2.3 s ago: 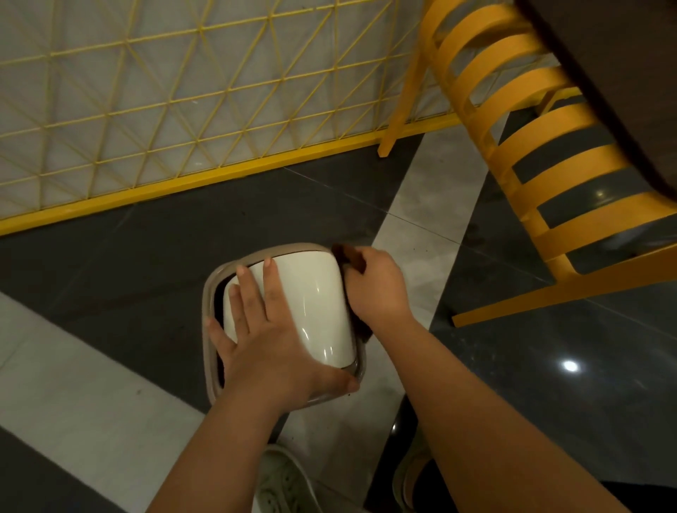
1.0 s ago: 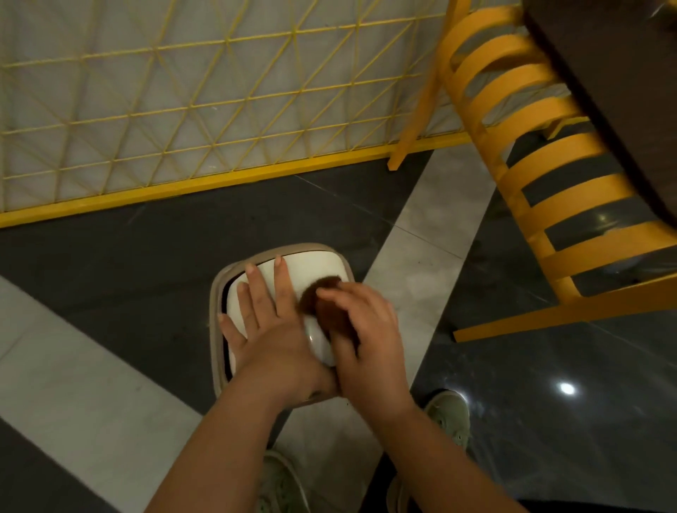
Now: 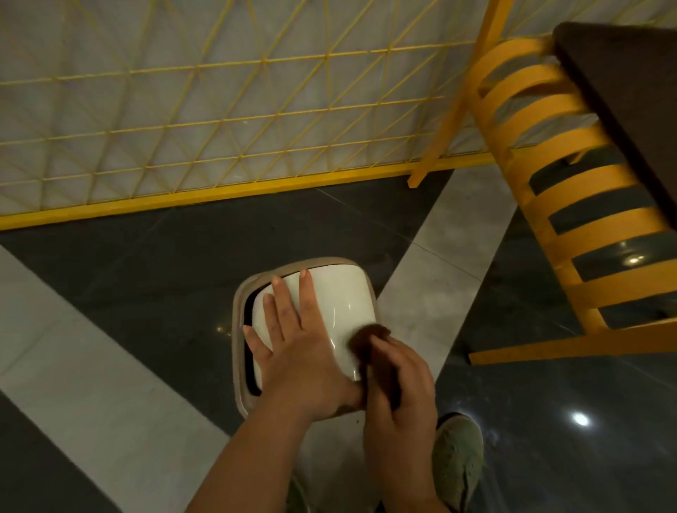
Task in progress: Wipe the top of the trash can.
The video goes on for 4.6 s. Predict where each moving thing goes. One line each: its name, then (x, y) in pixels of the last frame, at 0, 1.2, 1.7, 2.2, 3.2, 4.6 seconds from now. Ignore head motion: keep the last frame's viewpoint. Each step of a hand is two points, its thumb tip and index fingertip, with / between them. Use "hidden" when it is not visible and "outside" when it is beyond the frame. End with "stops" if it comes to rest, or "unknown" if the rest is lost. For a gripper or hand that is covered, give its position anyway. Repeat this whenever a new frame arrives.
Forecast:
small trash can with white lid: (308, 336) (315, 342) (316, 350) (319, 353) (325, 353) (355, 319)
brown cloth: (372, 349) (390, 365) (369, 260) (362, 372) (396, 373) (332, 296)
left hand: (376, 377)/(297, 267) (279, 287)/(281, 255) (267, 299)/(249, 253) (277, 296)/(290, 271) (288, 297)/(296, 272) (255, 260)/(312, 265)
right hand: (369, 369)/(368, 339) (381, 375)/(388, 345) (360, 269)/(371, 230) (379, 399)/(357, 371) (404, 396)/(390, 366) (324, 316)/(311, 288)

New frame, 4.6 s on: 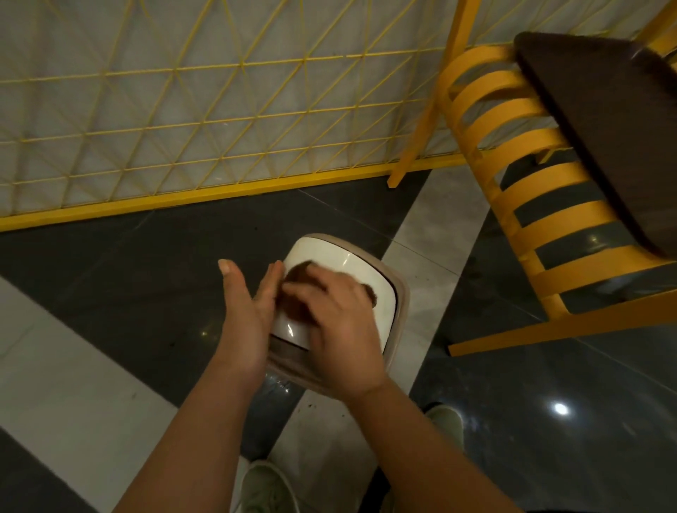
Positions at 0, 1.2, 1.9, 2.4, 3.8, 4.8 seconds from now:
small trash can with white lid: (334, 311) (340, 320) (339, 326) (303, 317) (294, 309) (294, 305)
brown cloth: (312, 290) (400, 326) (415, 289) (379, 306) (367, 294) (373, 288)
left hand: (236, 256)/(293, 261) (336, 292)/(291, 246) (326, 350)/(256, 290) (256, 319)/(221, 264) (274, 316)/(232, 249) (273, 315)/(230, 248)
right hand: (305, 309)/(292, 282) (400, 352)/(399, 316) (416, 292)/(414, 270) (380, 315)/(379, 288) (364, 297)/(365, 273) (368, 286)/(366, 265)

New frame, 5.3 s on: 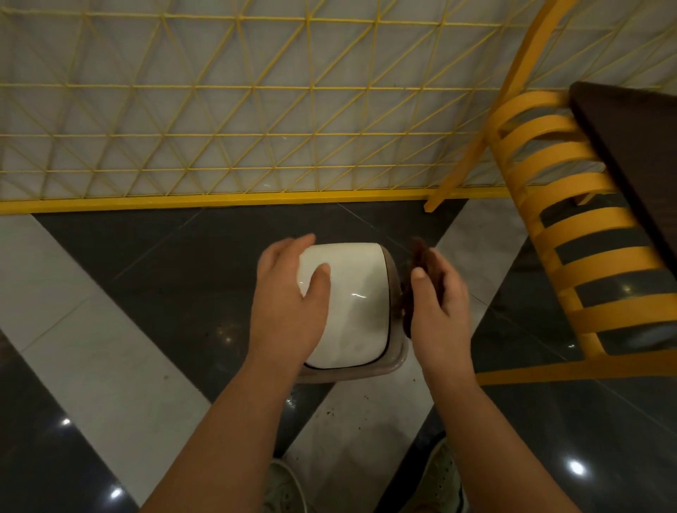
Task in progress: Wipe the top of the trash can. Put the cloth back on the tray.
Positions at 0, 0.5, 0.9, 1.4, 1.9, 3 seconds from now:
brown cloth: (419, 280) (354, 287) (378, 269) (563, 168) outside outside
left hand: (327, 260)/(314, 224) (354, 259)/(362, 253) (344, 252)/(368, 239) (533, 145)/(522, 134) outside (615, 158)/(638, 128)
right hand: (421, 268)/(430, 244) (357, 286)/(365, 250) (413, 247)/(390, 236) (637, 144)/(594, 149) outside outside

